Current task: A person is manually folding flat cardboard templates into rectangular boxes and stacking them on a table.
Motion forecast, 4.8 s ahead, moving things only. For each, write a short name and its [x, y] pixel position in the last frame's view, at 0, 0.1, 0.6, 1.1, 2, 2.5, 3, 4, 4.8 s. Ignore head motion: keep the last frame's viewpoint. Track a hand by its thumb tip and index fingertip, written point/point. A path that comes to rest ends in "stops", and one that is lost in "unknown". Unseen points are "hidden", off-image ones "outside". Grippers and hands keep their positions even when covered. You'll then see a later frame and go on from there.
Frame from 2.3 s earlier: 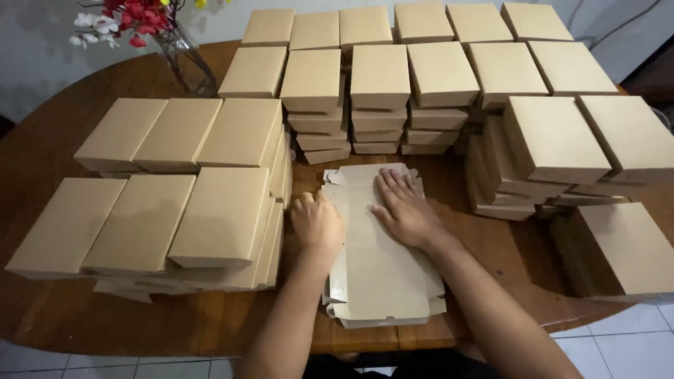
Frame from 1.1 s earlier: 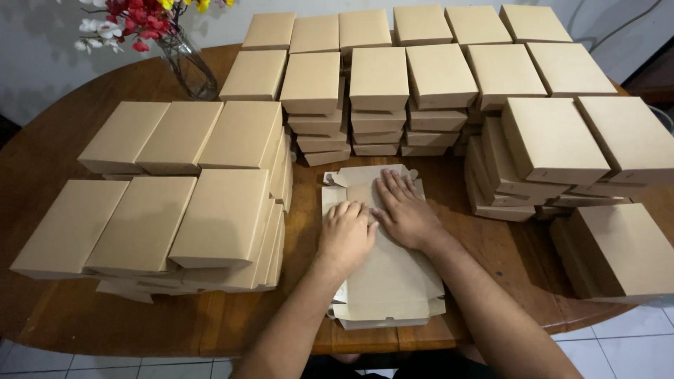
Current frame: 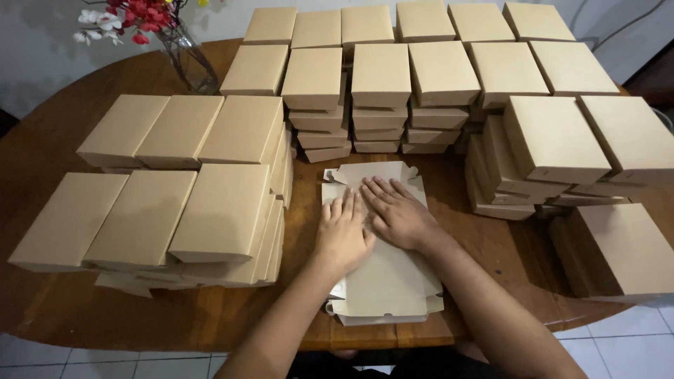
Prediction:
flat cardboard box template: [381, 238] [381, 238] [381, 238] [381, 238] [381, 238] [381, 239] [376, 232] [377, 222] [380, 224]
left hand: [367, 233]/[358, 195] [366, 246]/[358, 207] [368, 218]/[356, 188] [363, 224]/[355, 196] [367, 211]/[355, 180] [365, 214]/[352, 181] [357, 201]/[342, 181] [328, 194]/[333, 189] [319, 207]/[338, 181]
right hand: [370, 215]/[360, 187] [370, 217]/[361, 187] [371, 215]/[360, 189] [372, 217]/[358, 189] [372, 219]/[361, 186] [365, 217]/[383, 174] [404, 195]/[411, 163] [417, 183]/[412, 174] [419, 210]/[405, 176]

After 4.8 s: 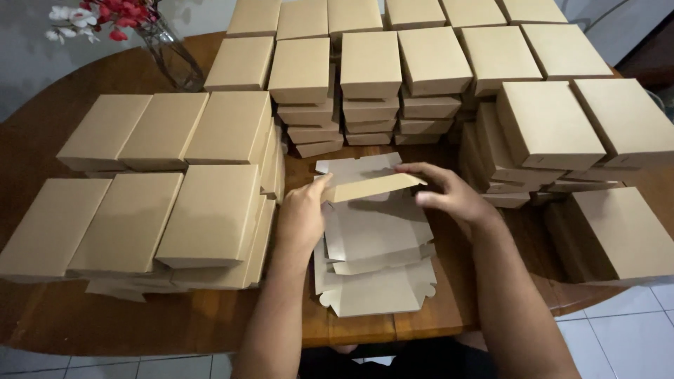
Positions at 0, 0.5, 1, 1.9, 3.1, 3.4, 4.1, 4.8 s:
left hand: [312, 204]/[330, 177] [328, 205]/[326, 184] [302, 186]/[313, 156] [364, 221]/[355, 187] [366, 228]/[363, 189] [362, 223]/[337, 188] [365, 224]/[348, 189] [367, 224]/[362, 188]
right hand: [413, 204]/[398, 169] [414, 176]/[404, 170] [417, 190]/[397, 182] [375, 213]/[379, 178] [367, 220]/[366, 188] [369, 216]/[390, 181] [360, 213]/[374, 181] [363, 215]/[364, 186]

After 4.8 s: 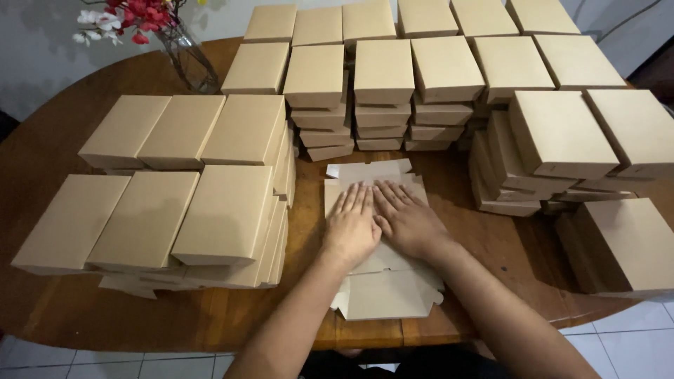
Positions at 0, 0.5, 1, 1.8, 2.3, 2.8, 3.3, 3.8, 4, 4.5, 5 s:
flat cardboard box template: [378, 223] [377, 224] [378, 223] [378, 222] [379, 222] [379, 222] [381, 217] [382, 220] [396, 225] [368, 158] [383, 206]
left hand: [375, 228]/[370, 192] [373, 228]/[368, 192] [372, 229]/[353, 192] [373, 226]/[368, 190] [376, 227]/[374, 192] [374, 223]/[344, 189] [383, 243]/[366, 183] [377, 227]/[359, 187] [368, 204]/[360, 187] [322, 226]/[328, 195] [366, 265]/[378, 238]
right hand: [371, 219]/[373, 190] [369, 220]/[371, 191] [370, 218]/[392, 184] [371, 219]/[375, 189] [371, 219]/[377, 189] [374, 220]/[403, 184] [409, 178]/[404, 167] [425, 159]/[410, 161] [442, 155]/[412, 160] [479, 150]/[431, 145] [428, 170]/[422, 161]

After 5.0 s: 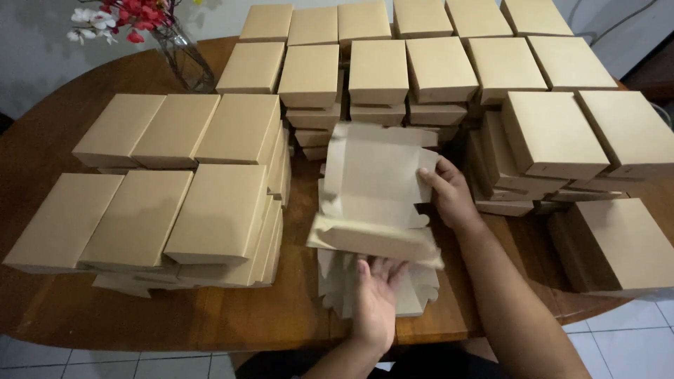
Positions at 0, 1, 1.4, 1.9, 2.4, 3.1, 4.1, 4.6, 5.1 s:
flat cardboard box template: [377, 205] [373, 230] [376, 233] [378, 230] [377, 236] stops
left hand: [360, 264]/[372, 237] [399, 304]/[401, 288] [395, 202]/[387, 173] [401, 240]/[382, 203] [390, 222]/[379, 180] [388, 207]/[385, 174] [376, 193]/[381, 178] [376, 194]/[381, 180] [345, 194]/[325, 167]
right hand: [422, 170]/[417, 161] [399, 186]/[407, 171] [403, 192]/[408, 169] [409, 186]/[408, 161] [403, 188]/[405, 163] [391, 196]/[387, 175] [385, 198]/[384, 170] [386, 195]/[387, 167] [385, 192]/[375, 172]

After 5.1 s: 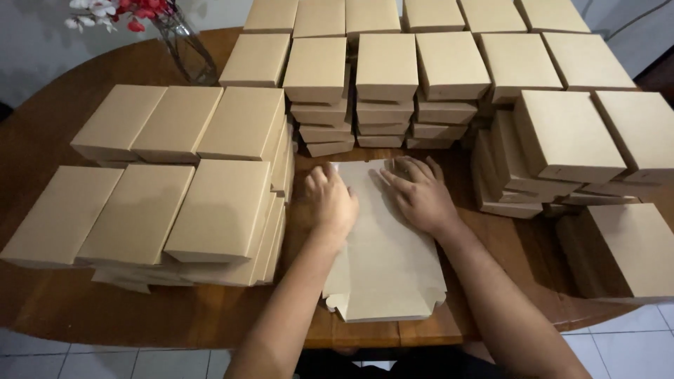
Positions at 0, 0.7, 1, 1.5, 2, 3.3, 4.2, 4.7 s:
left hand: [350, 193]/[329, 166] [348, 192]/[352, 176] [352, 199]/[349, 169] [351, 203]/[347, 174] [356, 204]/[348, 171] [334, 179]/[337, 159] [369, 214]/[360, 182] [372, 217]/[354, 183]
right hand: [391, 193]/[381, 172] [390, 193]/[391, 163] [387, 197]/[390, 165] [385, 194]/[387, 169] [388, 196]/[390, 170] [409, 172]/[408, 163] [395, 201]/[375, 178] [385, 207]/[378, 181]

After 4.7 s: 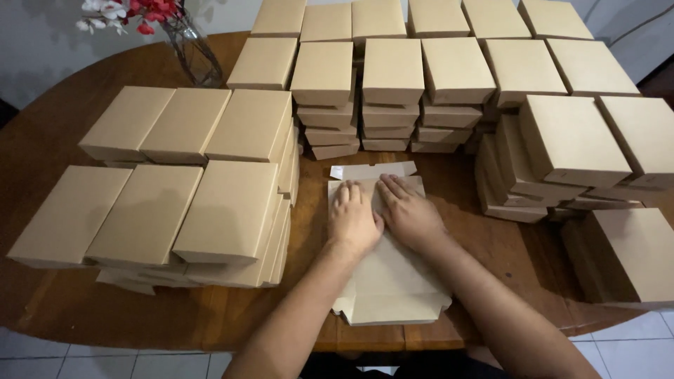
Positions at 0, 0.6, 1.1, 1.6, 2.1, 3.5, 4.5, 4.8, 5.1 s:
left hand: [376, 219]/[359, 185] [375, 219]/[368, 185] [378, 221]/[374, 184] [378, 220]/[376, 185] [377, 218]/[345, 188] [347, 181]/[356, 173] [373, 205]/[373, 175] [398, 221]/[396, 198] [392, 210]/[391, 192]
right hand: [390, 209]/[383, 183] [380, 207]/[380, 189] [378, 209]/[380, 183] [376, 209]/[379, 183] [372, 208]/[411, 178] [420, 196]/[427, 186] [394, 212]/[397, 193] [390, 242]/[397, 203] [379, 246]/[399, 205]

